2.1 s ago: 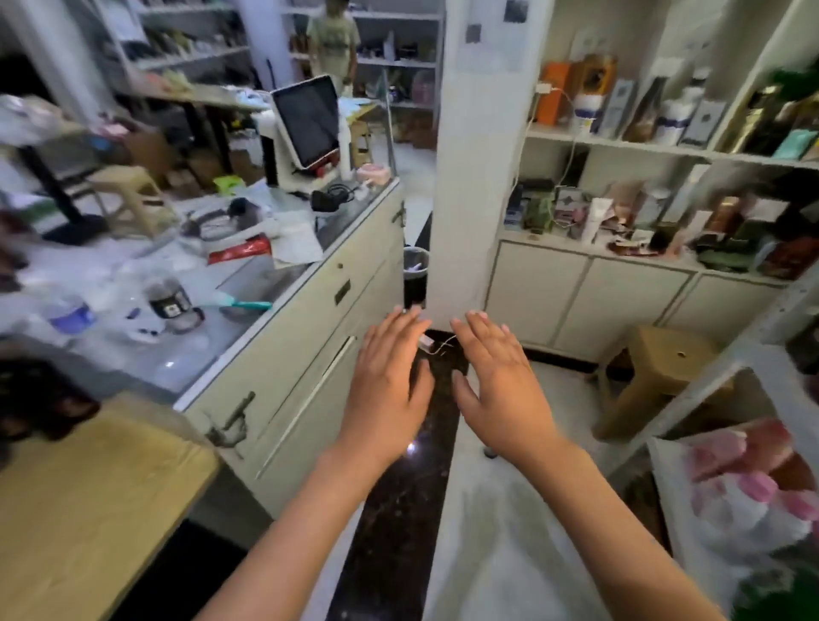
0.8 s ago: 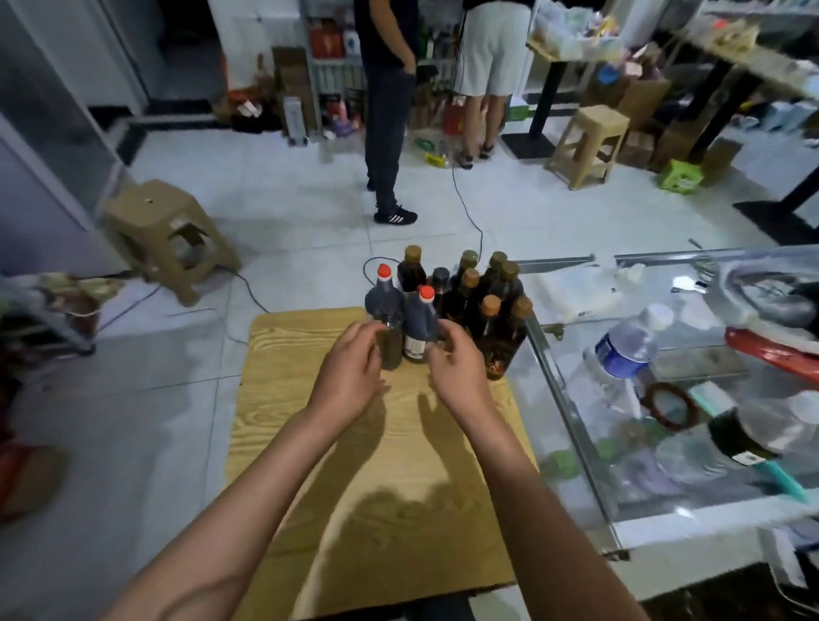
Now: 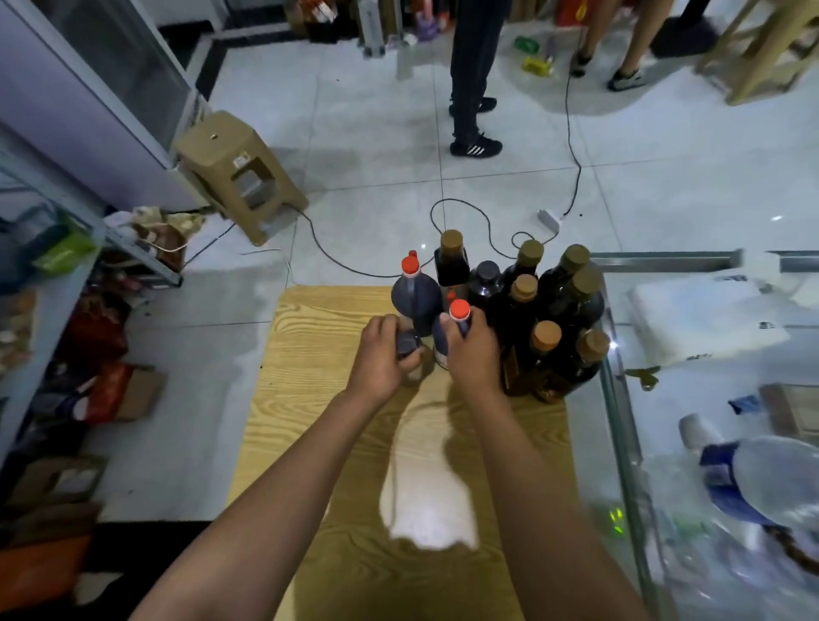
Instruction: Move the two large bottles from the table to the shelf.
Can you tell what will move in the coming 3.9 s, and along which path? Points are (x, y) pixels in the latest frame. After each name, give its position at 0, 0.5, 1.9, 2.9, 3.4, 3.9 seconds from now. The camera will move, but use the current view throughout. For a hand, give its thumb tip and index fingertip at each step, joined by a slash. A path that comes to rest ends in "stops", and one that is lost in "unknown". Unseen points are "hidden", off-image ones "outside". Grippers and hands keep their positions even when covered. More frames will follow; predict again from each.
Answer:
slim dark bottle with black cap: (409, 353) (399, 395) hidden hidden hidden hidden
vinegar jug with red cap: (449, 335) (455, 402) hidden hidden hidden hidden
left hand: (420, 350)/(402, 337) (398, 370)/(389, 369) unknown
right hand: (444, 315)/(454, 314) (455, 375)/(453, 388) unknown

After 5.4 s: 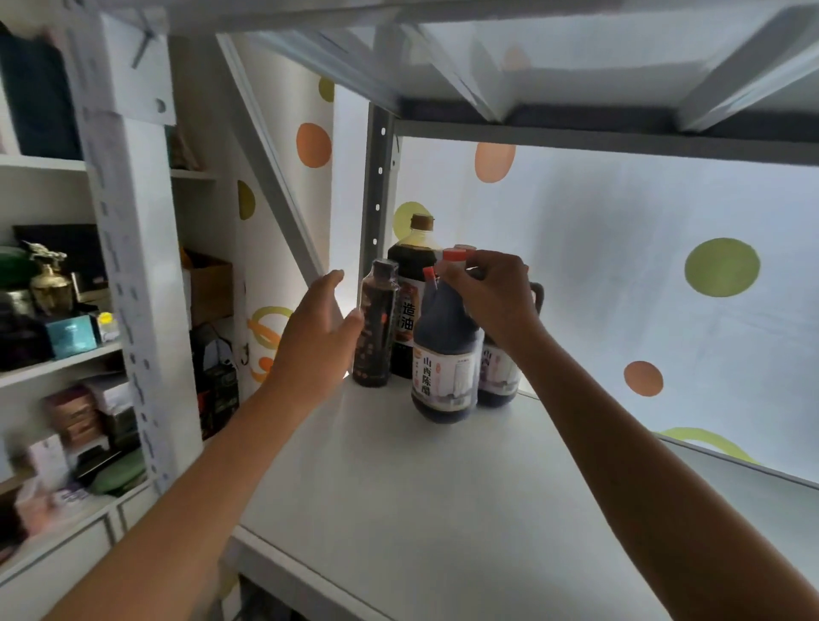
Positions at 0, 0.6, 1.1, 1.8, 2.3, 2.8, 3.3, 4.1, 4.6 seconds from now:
vinegar jug with red cap: (447, 346) (424, 344) (426, 335) stops
left hand: (359, 302)/(343, 268) (333, 440)/(321, 363) (218, 611)/(189, 486) unknown
right hand: (441, 261)/(442, 268) (428, 273)/(431, 280) (389, 393)/(434, 327) unknown

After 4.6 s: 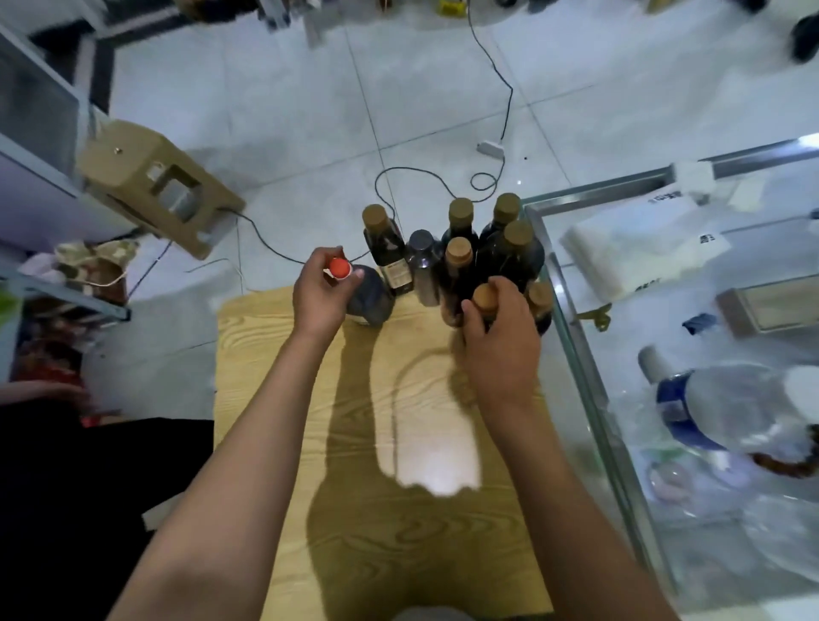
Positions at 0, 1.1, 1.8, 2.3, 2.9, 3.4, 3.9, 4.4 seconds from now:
vinegar jug with red cap: (363, 293) (407, 449) outside hidden hidden hidden hidden hidden
dark square bottle with red and yellow label: (482, 311) (474, 453) outside hidden hidden hidden hidden hidden
left hand: (361, 273)/(343, 252) (397, 412)/(389, 437) unknown
right hand: (468, 301)/(487, 278) (431, 495)/(454, 470) unknown

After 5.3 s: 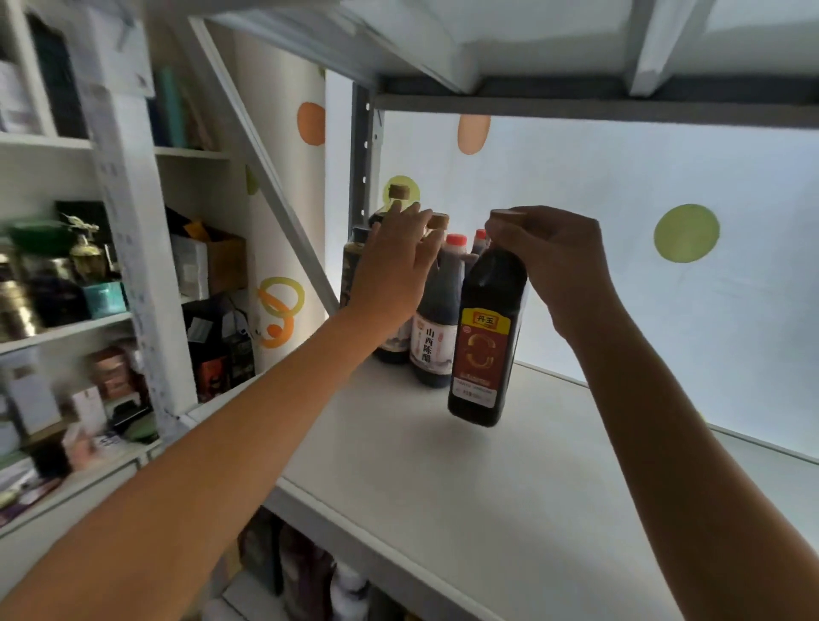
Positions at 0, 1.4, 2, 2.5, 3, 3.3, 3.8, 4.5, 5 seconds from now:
dark square bottle with red and yellow label: (486, 330) (333, 291) stops
left hand: (439, 228)/(432, 219) (233, 323)/(235, 281) (117, 614)/(95, 508) unknown
right hand: (492, 225)/(491, 229) (319, 211)/(349, 193) (229, 535)/(215, 432) unknown

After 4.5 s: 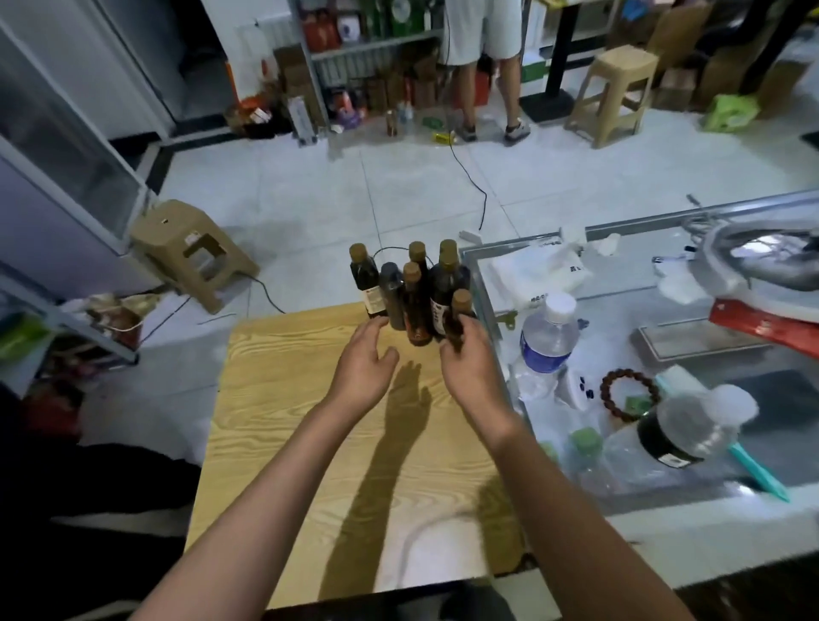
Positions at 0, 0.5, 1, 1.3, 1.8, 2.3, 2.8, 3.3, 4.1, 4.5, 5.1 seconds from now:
amber sesame oil bottle: (416, 306) (415, 307) (417, 337) (413, 372) (429, 513) outside hidden hidden hidden hidden hidden
amber sesame oil bottle: (458, 319) (459, 336) (459, 343) (449, 374) (481, 516) outside hidden hidden hidden hidden hidden
left hand: (392, 345)/(386, 314) (413, 278)/(404, 254) (420, 331)/(417, 317) (416, 370)/(414, 360) (442, 525)/(442, 488) unknown
right hand: (446, 340)/(458, 314) (440, 304)/(465, 287) (439, 313)/(449, 317) (429, 350)/(438, 356) (472, 525)/(493, 501) unknown

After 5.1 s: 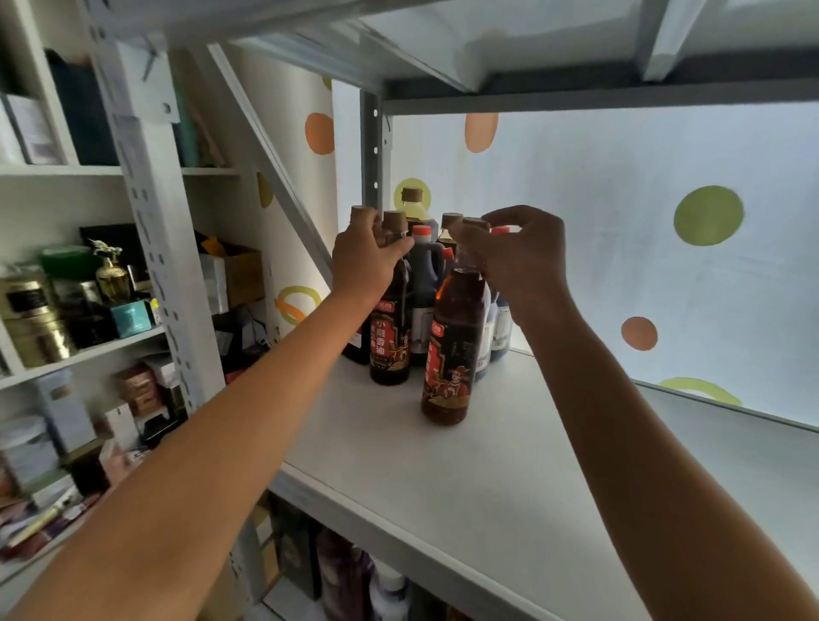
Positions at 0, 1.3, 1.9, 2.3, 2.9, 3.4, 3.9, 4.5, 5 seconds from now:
amber sesame oil bottle: (454, 335) (426, 296) (426, 296) hidden hidden hidden hidden hidden hidden
left hand: (414, 236)/(387, 218) (330, 400)/(313, 332) outside unknown
right hand: (451, 219)/(473, 222) (337, 346)/(392, 289) outside unknown

